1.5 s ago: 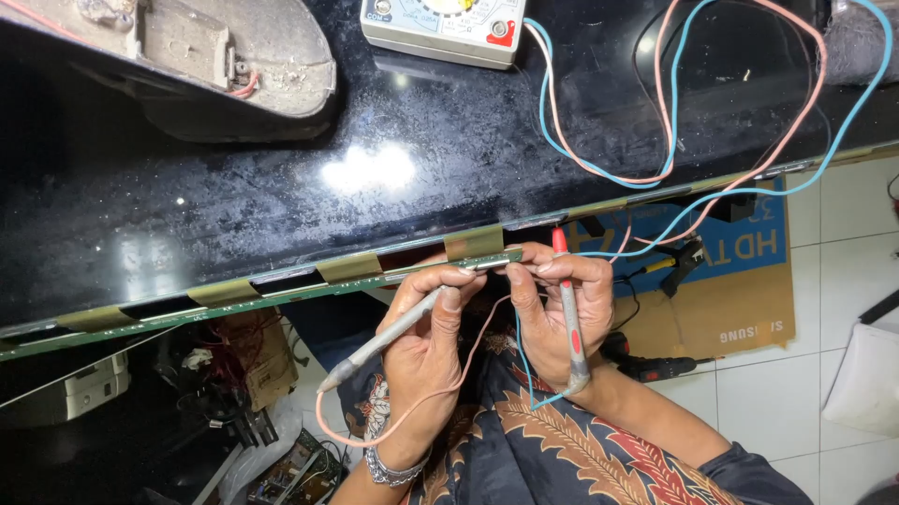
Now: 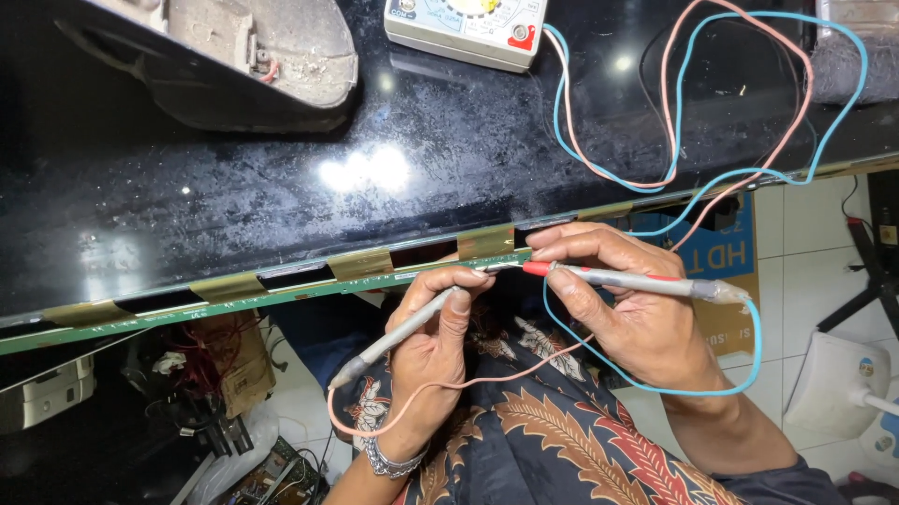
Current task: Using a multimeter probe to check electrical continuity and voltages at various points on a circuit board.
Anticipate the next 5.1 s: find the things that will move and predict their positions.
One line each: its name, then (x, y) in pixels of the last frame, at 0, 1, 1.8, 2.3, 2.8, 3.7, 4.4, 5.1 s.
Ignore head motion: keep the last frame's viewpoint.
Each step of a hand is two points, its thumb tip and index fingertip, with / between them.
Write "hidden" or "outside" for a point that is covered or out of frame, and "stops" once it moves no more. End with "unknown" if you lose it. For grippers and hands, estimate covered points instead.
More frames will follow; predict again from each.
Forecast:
red-tipped multimeter probe: (629, 281) (637, 300) (620, 297) (607, 310) (588, 299) (591, 245) stops
black-tipped grey multimeter probe: (403, 331) (403, 339) (399, 338) (399, 344) (383, 378) (402, 410) (417, 345) (421, 342)
long green circuit board strip: (270, 299) (269, 302) (270, 305) (269, 313) (266, 315) (247, 283) (260, 269) (267, 265)
left hand: (463, 288)/(481, 280) (462, 299)/(480, 286) (460, 297)/(470, 283) (456, 305)/(469, 290) (436, 333)/(460, 322) (410, 305)/(394, 260) (421, 250)/(402, 207) (422, 248)/(403, 206)
right hand: (549, 268)/(534, 264) (569, 282)/(559, 264) (548, 282)/(539, 263) (555, 293)/(543, 275) (527, 279)/(533, 263) (526, 209)/(526, 197) (525, 204)/(524, 188) (525, 202)/(525, 190)

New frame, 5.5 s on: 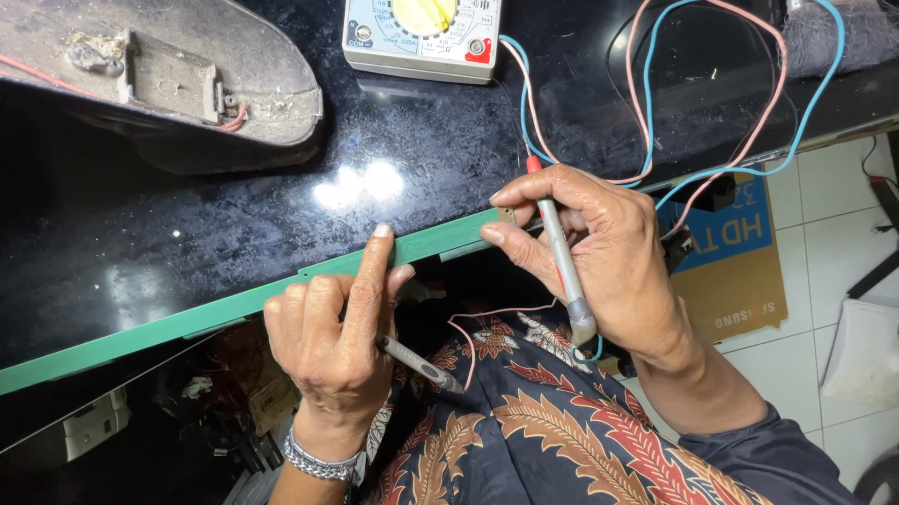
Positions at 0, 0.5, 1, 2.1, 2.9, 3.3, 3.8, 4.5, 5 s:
red-tipped multimeter probe: (559, 247) (567, 243) (546, 247) (558, 242) (562, 242) (590, 225) (417, 233) stops
black-tipped grey multimeter probe: (410, 358) (411, 359) (409, 360) (325, 393) (305, 407) (312, 391) (302, 397) stops
long green circuit board strip: (257, 299) (254, 300) (250, 301) (184, 326) (177, 332) (169, 329) (153, 333) stops
left hand: (402, 268)/(377, 229) (403, 268)/(377, 227) (401, 269)/(380, 230) (307, 301)/(274, 264) (290, 314)/(256, 279) (298, 291)/(278, 269) (292, 299)/(273, 270) (293, 290)/(278, 267) (292, 290)/(278, 267)
right hand: (486, 234)/(498, 206) (502, 215)/(498, 203) (470, 241)/(500, 208) (488, 224)/(495, 202) (494, 224)/(499, 203) (541, 193)/(535, 156) (348, 273)/(340, 257) stops

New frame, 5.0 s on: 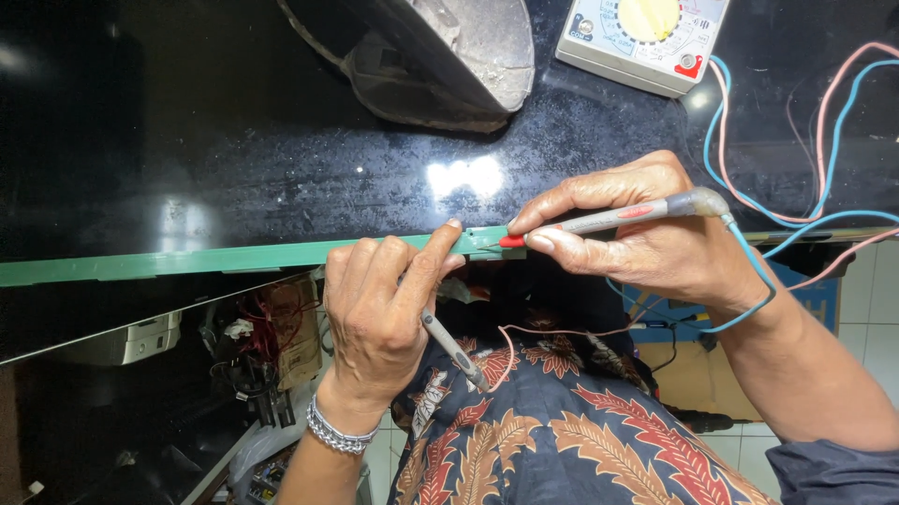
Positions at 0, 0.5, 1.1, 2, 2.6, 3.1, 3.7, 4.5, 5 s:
red-tipped multimeter probe: (612, 219) (612, 216) (628, 221) (754, 270) (764, 300) (745, 316) (616, 435) (654, 418) (661, 423)
black-tipped grey multimeter probe: (448, 344) (448, 342) (448, 343) (457, 336) (506, 450) (513, 386) (603, 387) (615, 363) (617, 371)
long green circuit board strip: (337, 252) (337, 252) (339, 250) (426, 243) (440, 287) (436, 287) (418, 287) (409, 281) (409, 287)
left hand: (458, 247)/(455, 222) (460, 249)/(453, 222) (459, 250)/(455, 222) (462, 248)/(450, 220) (514, 392)/(513, 340) (586, 297)/(601, 319) (603, 310)/(584, 267) (578, 301)/(594, 290) (588, 294)/(615, 295)
right hand: (536, 244)/(519, 232) (533, 243)/(519, 230) (556, 245)/(535, 235) (688, 246)/(689, 230) (687, 286)/(694, 270) (665, 299)/(692, 289) (588, 444)/(581, 445) (616, 426)/(605, 423) (619, 435)/(611, 433)

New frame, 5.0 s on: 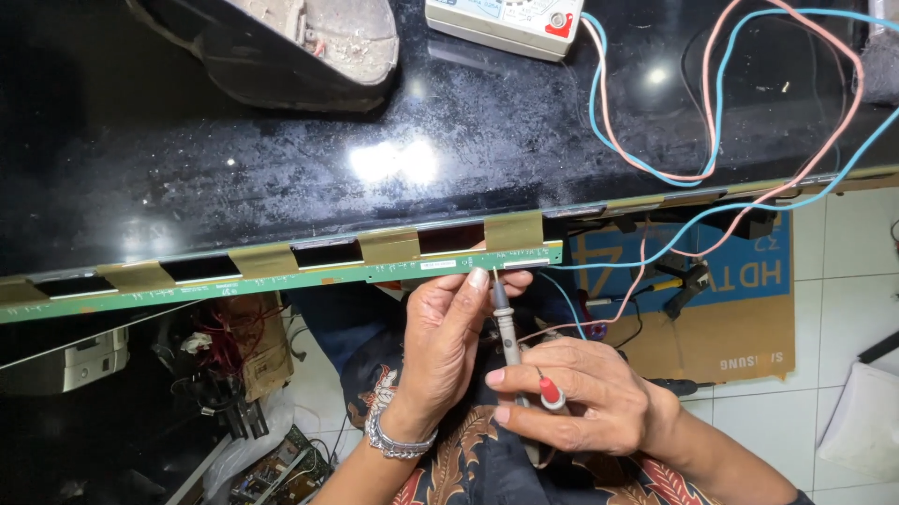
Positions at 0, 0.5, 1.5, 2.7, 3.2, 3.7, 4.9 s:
red-tipped multimeter probe: (553, 397) (614, 390) (623, 389) (609, 288) stops
black-tipped grey multimeter probe: (511, 348) (557, 346) (558, 346) (506, 329) (465, 362) (438, 412) (418, 313)
left hand: (483, 272)/(515, 271) (499, 276)/(529, 270) (512, 277)/(544, 263) (497, 281)/(526, 287) (457, 298)/(424, 314) (461, 367)/(448, 337) (479, 290)/(486, 268)
right hand: (513, 414)/(504, 412) (560, 409)/(546, 399) (558, 401)/(554, 398) (553, 269)/(570, 246) stops

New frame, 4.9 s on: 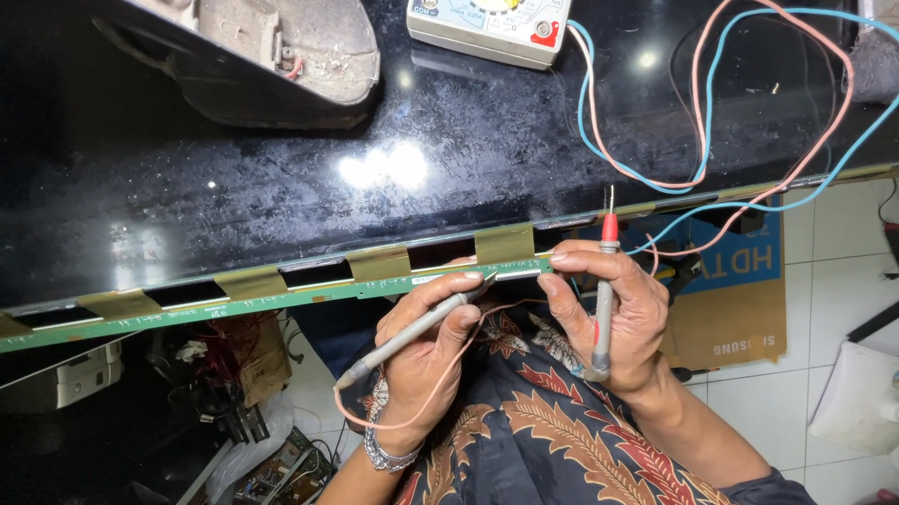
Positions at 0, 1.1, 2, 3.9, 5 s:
red-tipped multimeter probe: (605, 297) (673, 295) (703, 317) (511, 26) (688, 305)
right hand: (546, 278)/(560, 259) (609, 277)/(575, 263) (640, 266)/(623, 270) (548, 11)/(513, 33) (602, 283)/(577, 273)

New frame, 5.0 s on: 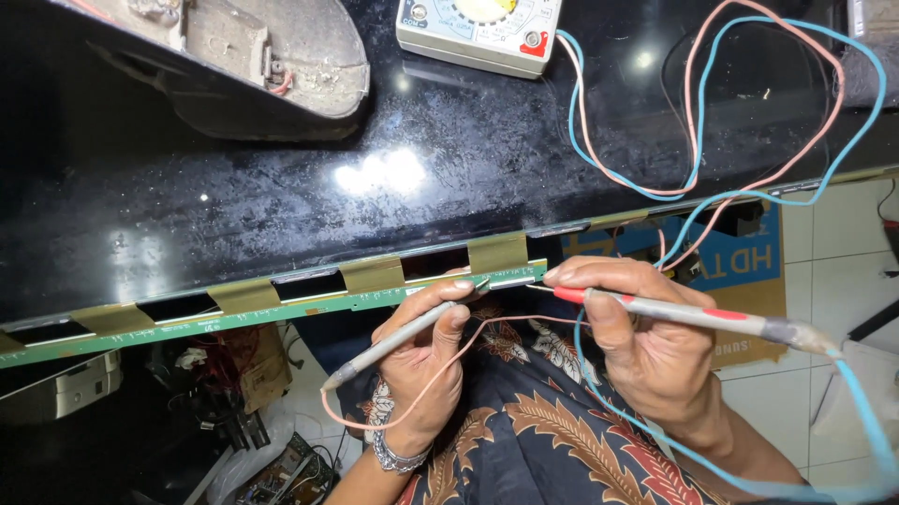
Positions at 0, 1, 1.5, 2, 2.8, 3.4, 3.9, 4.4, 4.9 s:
red-tipped multimeter probe: (677, 313) (622, 293) (620, 293) (620, 289) (616, 285) stops
right hand: (591, 292)/(567, 282) (539, 284)/(524, 275) (536, 284)/(520, 277) (535, 282)/(519, 275) (533, 279)/(518, 273) stops

